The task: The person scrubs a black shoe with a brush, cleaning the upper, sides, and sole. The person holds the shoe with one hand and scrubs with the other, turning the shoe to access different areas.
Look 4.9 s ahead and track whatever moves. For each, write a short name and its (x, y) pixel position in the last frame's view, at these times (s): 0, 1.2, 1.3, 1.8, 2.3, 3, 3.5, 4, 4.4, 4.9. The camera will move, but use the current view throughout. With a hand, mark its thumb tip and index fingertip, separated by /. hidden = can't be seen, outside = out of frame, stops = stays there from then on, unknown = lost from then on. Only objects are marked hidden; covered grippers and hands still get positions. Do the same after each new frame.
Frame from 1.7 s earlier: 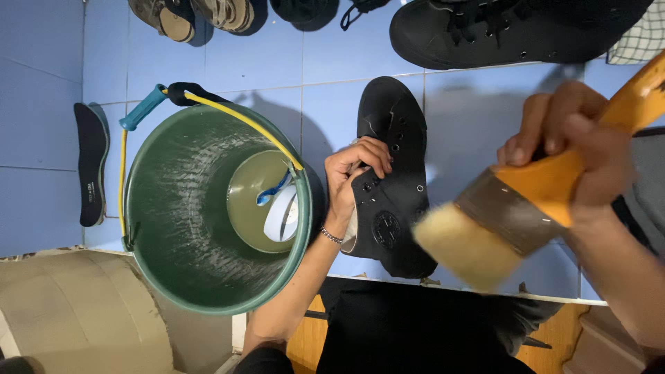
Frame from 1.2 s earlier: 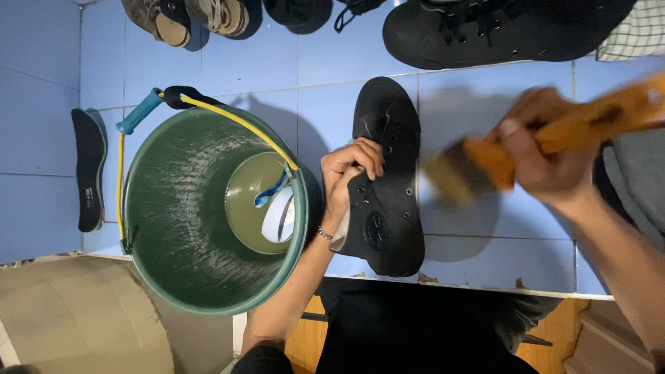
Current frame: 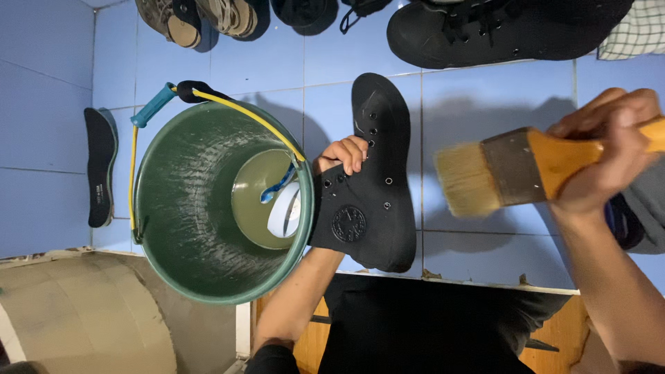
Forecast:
black unlaced high-top sneaker: (376, 179) (414, 177) (412, 174) (405, 169) (407, 174) (403, 176) (393, 174) (398, 189) (393, 194) (398, 196)
wide paintbrush with orange handle: (561, 161) (558, 199) (535, 175) (542, 145) (545, 153) (539, 122) (534, 92) (522, 136) (526, 163) (524, 147)
left hand: (337, 167)/(349, 175) (421, 275)/(410, 183) (439, 282)/(411, 186) (417, 251)/(401, 188) (418, 251)/(397, 184) (388, 251)/(405, 204) (358, 252)/(378, 218) (353, 261)/(371, 225) (373, 294)/(357, 235) (396, 279)/(379, 288)
right hand: (618, 115)/(600, 133) (566, 147)/(560, 171) (523, 153)/(520, 166) (562, 109)/(563, 127) (577, 119)/(561, 139) (552, 91)/(551, 104) (549, 67)/(551, 74) (515, 103)/(529, 127) (553, 136)/(548, 155) (511, 129)/(514, 138)

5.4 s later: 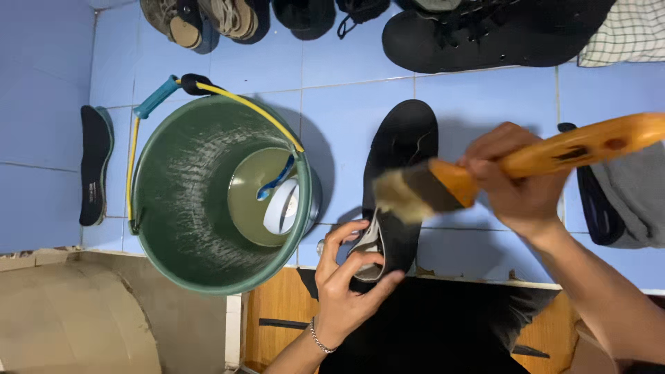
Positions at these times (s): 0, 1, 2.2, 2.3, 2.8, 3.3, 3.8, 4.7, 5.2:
black unlaced high-top sneaker: (399, 171) (399, 191) (413, 175) (413, 172) (418, 181) (416, 173) (411, 182) (399, 164) (401, 168)
wide paintbrush with orange handle: (504, 168) (413, 109) (496, 205) (483, 220) (428, 261) (583, 197) (534, 147) (495, 189) (556, 128)
left hand: (399, 273)/(383, 267) (409, 268)/(368, 229) (371, 149)/(344, 124) (380, 140)/(353, 107) (452, 141)/(423, 91) (433, 142)/(391, 107) (417, 152)/(414, 151) (379, 147)/(374, 156) (380, 149)/(375, 157)
right hand: (476, 157)/(483, 172) (409, 131)/(418, 128) (488, 225)/(500, 216) (486, 241)/(494, 236) (445, 269)/(438, 264) (528, 200)/(495, 212) (546, 121)/(504, 132) (478, 200)/(451, 198) (581, 122)/(568, 121)

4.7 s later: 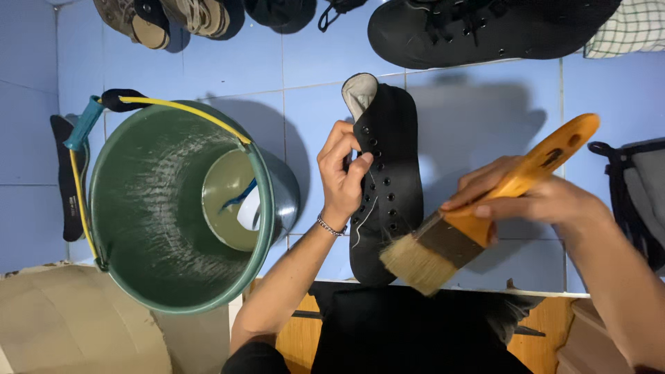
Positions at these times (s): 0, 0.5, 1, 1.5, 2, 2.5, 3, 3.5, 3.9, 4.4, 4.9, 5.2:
black unlaced high-top sneaker: (389, 177) (391, 180) (390, 179) (391, 176) (393, 177) (394, 176) (394, 176) (391, 173) (389, 173) (391, 180) (395, 193) (390, 201)
wide paintbrush with orange handle: (494, 203) (560, 131) (526, 172) (509, 198) (537, 184) (533, 195) (524, 179) (515, 177) (520, 191) (540, 151) (541, 161) (531, 160)
left hand: (367, 159)/(362, 168) (368, 161)/(362, 169) (375, 160)/(365, 167) (375, 159)/(363, 168) (378, 156)/(367, 166) (379, 155)/(369, 165) (379, 155)/(368, 165) (377, 156)/(365, 165) (377, 157)/(365, 165) (377, 162)/(362, 169) (389, 175)/(379, 177) (389, 178)/(380, 180)
right hand: (475, 216)/(446, 211) (588, 125)/(573, 122) (517, 166)/(505, 163) (498, 196)/(481, 186) (544, 167)/(532, 161) (526, 177)/(520, 168) (525, 159)/(516, 160) (503, 163)/(490, 167) (528, 174)/(511, 174) (569, 141)/(554, 141) (561, 154)/(554, 159) (581, 146)/(562, 142)

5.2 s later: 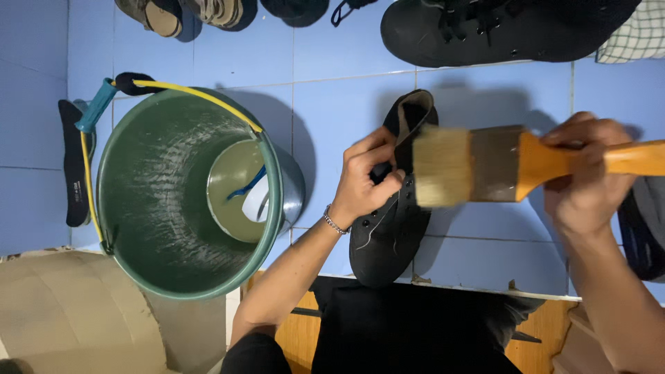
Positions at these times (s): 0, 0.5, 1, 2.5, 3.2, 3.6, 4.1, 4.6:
black unlaced high-top sneaker: (399, 197) (403, 196) (403, 195) (390, 185) (388, 185) (379, 170) (377, 167) (372, 165)
wide paintbrush with orange handle: (542, 162) (541, 179) (559, 140) (514, 75) (493, 86) (502, 40) (510, 10) outside
left hand: (399, 175)/(389, 176) (400, 173)/(390, 177) (396, 169)/(384, 177) (377, 157)/(376, 172) (370, 158)/(371, 172) (341, 144)/(331, 155) (342, 141)/(326, 155) (338, 139)/(323, 153)
right hand: (595, 150)/(575, 146) (521, 182)/(523, 139) (544, 135)/(540, 124) (437, 72)/(435, 82) (424, 80)/(424, 87) (481, 13)/(482, 27) (454, 5)/(468, 19) outside/(465, 7)

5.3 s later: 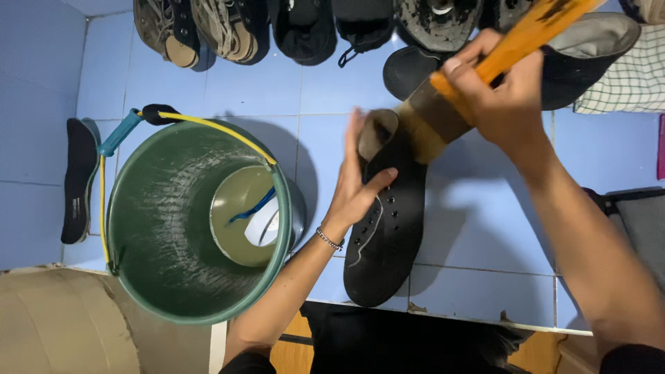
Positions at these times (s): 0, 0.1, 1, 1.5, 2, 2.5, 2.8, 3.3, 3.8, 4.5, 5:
black unlaced high-top sneaker: (391, 208) (391, 208) (384, 211) (382, 209) (381, 207) (384, 208) (384, 204) (383, 201) (379, 204) (376, 201) (367, 178)
wide paintbrush with orange handle: (483, 73) (478, 75) (483, 85) (483, 89) (480, 89) (485, 88) (510, 74) (515, 79) (480, 96) (476, 95) (418, 198)
left hand: (391, 172)/(357, 116) (388, 172)/(384, 129) (366, 174)/(365, 171) (368, 173)/(364, 175) (368, 173)/(369, 171) (370, 175)/(371, 165) (367, 168)/(371, 154) (363, 158)/(376, 142) (361, 152)/(376, 139) (359, 162)/(358, 139) (336, 161)/(340, 143)
right hand: (454, 65)/(460, 74) (446, 70)/(454, 82) (446, 84)/(450, 89) (447, 91)/(446, 94) (445, 93)/(446, 96) (449, 81)/(450, 87) (476, 57)/(484, 66) (455, 72)/(462, 89) (425, 106)/(437, 112) (422, 115)/(440, 111) (362, 218)/(367, 222)

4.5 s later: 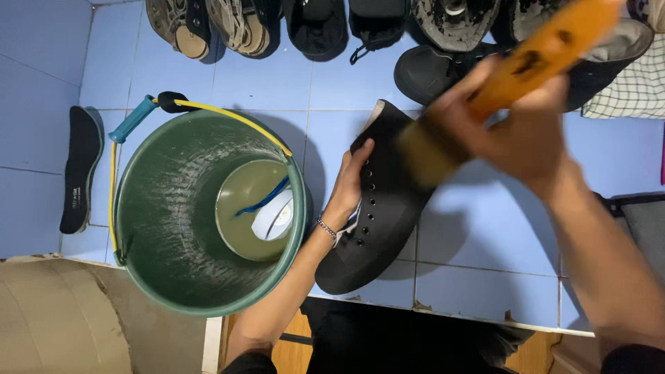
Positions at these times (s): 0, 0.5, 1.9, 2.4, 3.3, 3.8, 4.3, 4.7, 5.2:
black unlaced high-top sneaker: (384, 199) (375, 176) (379, 183) (381, 186) (377, 177) (383, 193) (385, 189) (381, 196) (388, 189)
wide paintbrush with orange handle: (499, 93) (437, 194) (455, 204) (548, 107) (521, 131) (532, 102) (500, 83) (527, 110) (552, 71)
left hand: (369, 159)/(369, 137) (344, 159)/(349, 140) (342, 155)/(349, 139) (346, 154)/(352, 139) (350, 159)/(359, 142) (361, 152)/(371, 141) (366, 146)/(371, 139) (363, 149)/(372, 137) (367, 143)/(372, 139)
right hand: (443, 111)/(460, 108) (380, 211)/(383, 216) (387, 224)/(398, 236) (480, 77)/(492, 92) (432, 151)/(433, 153) (467, 99)/(474, 109) (454, 93)/(461, 100) (449, 121)/(450, 121) (490, 53)/(506, 58)

